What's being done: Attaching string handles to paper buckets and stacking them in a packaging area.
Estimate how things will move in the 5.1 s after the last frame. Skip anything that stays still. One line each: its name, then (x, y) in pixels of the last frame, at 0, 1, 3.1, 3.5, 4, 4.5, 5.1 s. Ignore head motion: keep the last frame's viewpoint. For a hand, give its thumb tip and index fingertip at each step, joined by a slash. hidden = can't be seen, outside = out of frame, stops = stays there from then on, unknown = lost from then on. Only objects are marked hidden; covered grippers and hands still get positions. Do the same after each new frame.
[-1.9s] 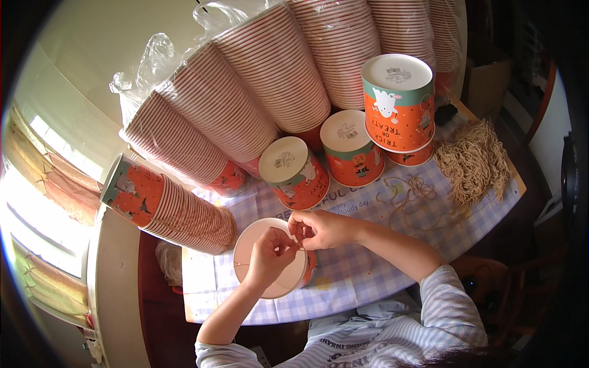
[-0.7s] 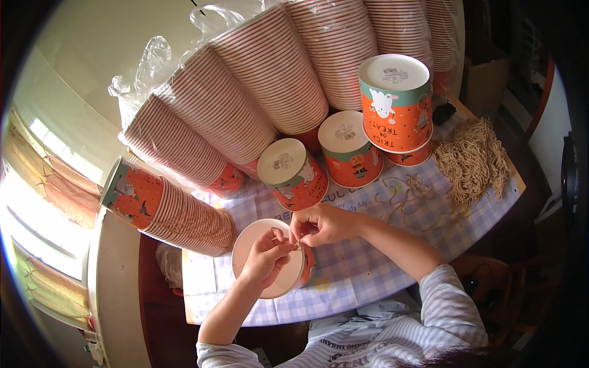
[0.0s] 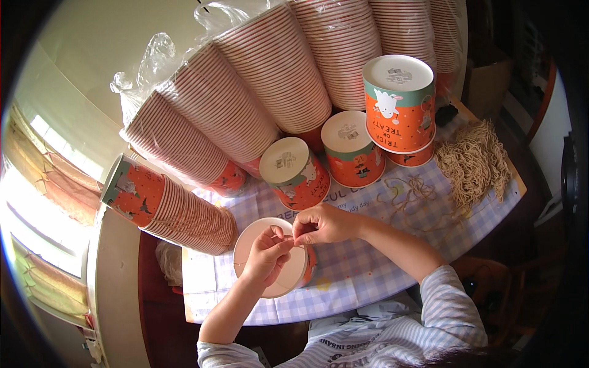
piece of twine: (294, 240) (296, 240) (295, 240) (295, 239) (293, 241) (297, 240) (282, 240)
left hand: (290, 241)/(281, 235) (291, 241)/(291, 239) (288, 239)/(289, 239) (288, 238)/(290, 237) (285, 236)/(286, 235) (290, 237)/(290, 236) (302, 282)/(296, 269)

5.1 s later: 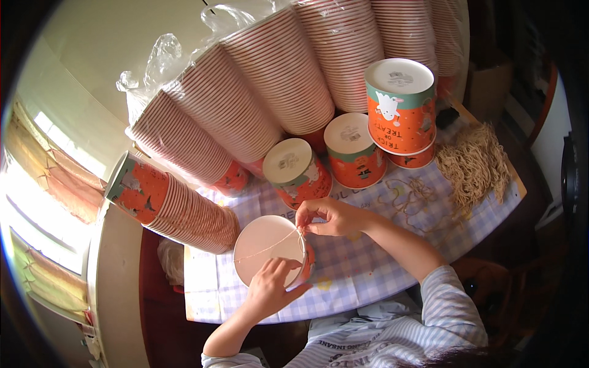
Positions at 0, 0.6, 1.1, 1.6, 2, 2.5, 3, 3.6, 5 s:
orange Halloween paper bucket: (273, 252) (261, 239) (275, 234) (275, 232) (274, 233) (275, 233) (284, 229) (289, 230) (289, 231)
piece of twine: (285, 238) (278, 250) (299, 252) (294, 253) (300, 250) (301, 252) (307, 251) (326, 247) (325, 247)
left hand: (304, 280)/(298, 267) (253, 274)/(254, 266) (306, 278)/(307, 270) (304, 274)/(303, 273) (293, 274)/(294, 273) (303, 275)/(302, 270) (299, 273)/(300, 271) (297, 277)/(299, 275) (302, 281)/(301, 278)
right hand: (307, 231)/(299, 226) (304, 273)/(290, 259) (313, 276)/(313, 254) (306, 277)/(306, 267) (311, 271)/(310, 266) (309, 273)/(308, 270) (314, 273)/(316, 270) (335, 267)/(335, 264) (308, 282)/(304, 281)

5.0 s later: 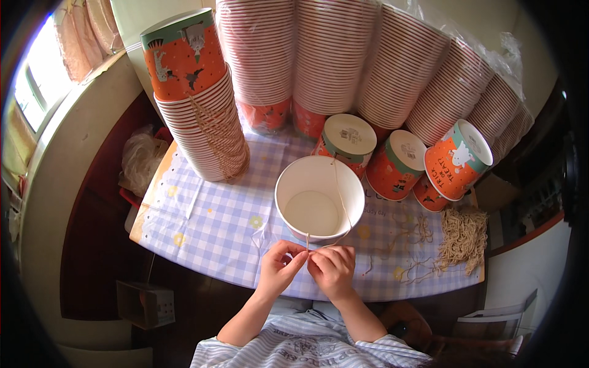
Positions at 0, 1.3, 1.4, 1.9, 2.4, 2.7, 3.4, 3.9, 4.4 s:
orange Halloween paper bucket: (319, 199) (315, 199) (315, 198) (322, 201) (324, 204) (324, 204) (325, 203) (318, 209) (204, 160)
piece of twine: (348, 231) (341, 233) (336, 237) (333, 239) (332, 242) (333, 243) (343, 241) (378, 222) hidden
left hand: (305, 254)/(304, 251) (305, 253)/(305, 252) (304, 251)/(304, 250) (304, 241)/(303, 241) (298, 239)/(294, 241) (298, 238)/(295, 237) (270, 225)/(273, 209) (274, 227)/(278, 222) (121, 122)/(133, 122)
right hand: (312, 258)/(313, 256) (313, 262)/(313, 259) (313, 263)/(313, 261) (320, 271)/(315, 268) (318, 274)/(315, 273) (319, 274)/(314, 274) (328, 274)/(327, 271) (374, 239)/(375, 230) (300, 200)/(303, 148)

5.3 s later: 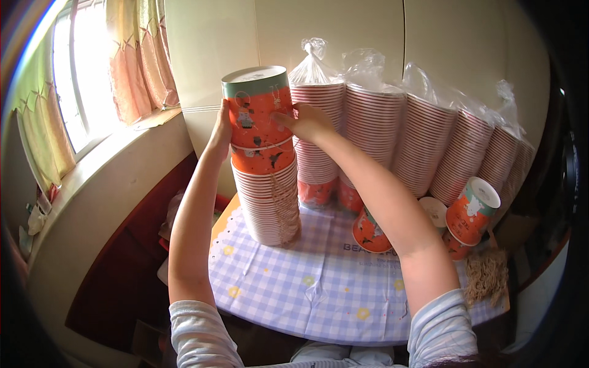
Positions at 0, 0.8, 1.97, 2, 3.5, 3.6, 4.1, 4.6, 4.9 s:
orange Halloween paper bucket: (259, 109) (261, 130) stops
orange Halloween paper bucket: (370, 232) (370, 232) (370, 232) (370, 232) (391, 229) (394, 231) (382, 256) (389, 238) (391, 238)
left hand: (222, 100)/(237, 101) (230, 126)/(234, 126) (233, 159)/(233, 153) (236, 164)/(234, 158) (362, 225)/(360, 219) (350, 223)/(350, 222) (342, 244)/(352, 242) (346, 246)/(348, 243) (346, 254)/(349, 252)
right hand: (269, 117)/(287, 115) (274, 141)/(288, 134) (316, 177)/(311, 178) (325, 183)/(316, 186) (392, 311)/(390, 309) (393, 312)/(391, 309) (399, 302)/(406, 287) (408, 250)/(414, 252) (405, 255)/(411, 258)

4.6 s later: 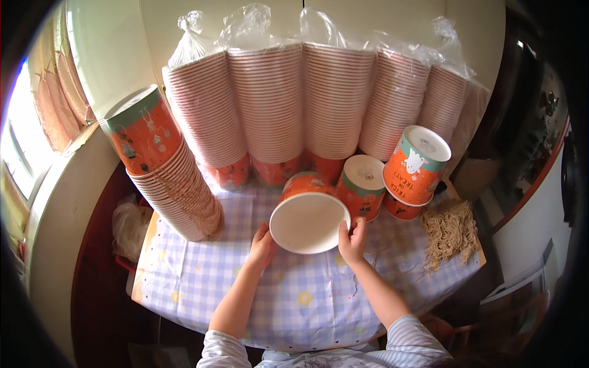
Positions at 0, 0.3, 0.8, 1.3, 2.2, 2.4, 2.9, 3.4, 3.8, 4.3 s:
orange Halloween paper bucket: (309, 213) (312, 214) (292, 217) (284, 218) (285, 222) (285, 227) (283, 237) stops
left hand: (273, 226)/(276, 221) (274, 235)/(278, 231) (293, 255)/(287, 239) (300, 260)/(294, 242) (307, 269)/(310, 247) stops
right hand: (341, 220)/(349, 221) (340, 226)/(349, 228) (315, 248)/(324, 249) (302, 272)/(306, 265) (313, 252)/(317, 242) (313, 252)/(318, 243) (320, 247)/(316, 240) stops

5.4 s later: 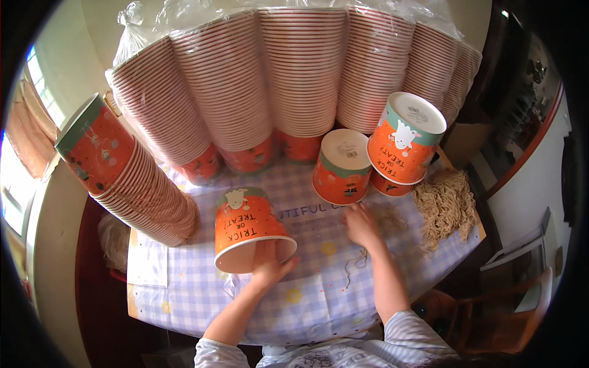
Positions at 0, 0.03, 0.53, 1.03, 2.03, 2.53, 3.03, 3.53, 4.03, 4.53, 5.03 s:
orange Halloween paper bucket: (252, 230) (252, 230) (242, 219) (264, 214) (267, 214) (269, 214) (269, 214) (271, 215) (271, 210) (268, 200) (270, 208)
piece of twine: (350, 213) (342, 216) (296, 240) (288, 250) (293, 249) (292, 250) (293, 250) (294, 251) (292, 249) (297, 243) (335, 219)
left hand: (295, 257)/(280, 236) (296, 257)/(280, 235) (280, 253)/(270, 236) (284, 256)/(282, 244) (288, 258)/(286, 244) (287, 261)/(286, 249) (284, 256)/(286, 253) (286, 258)/(289, 253) (286, 258)/(287, 255) (287, 270)/(288, 271) (285, 259)/(286, 259)
right hand: (347, 219)/(347, 215) (342, 220)/(341, 216) (299, 242)/(297, 238) (294, 250)/(291, 247) (295, 250)/(295, 245) (292, 255)/(295, 248) (293, 253)/(294, 246) (294, 253)/(297, 248) (294, 252)/(301, 243) (301, 236)/(306, 231) (385, 184)/(384, 185)

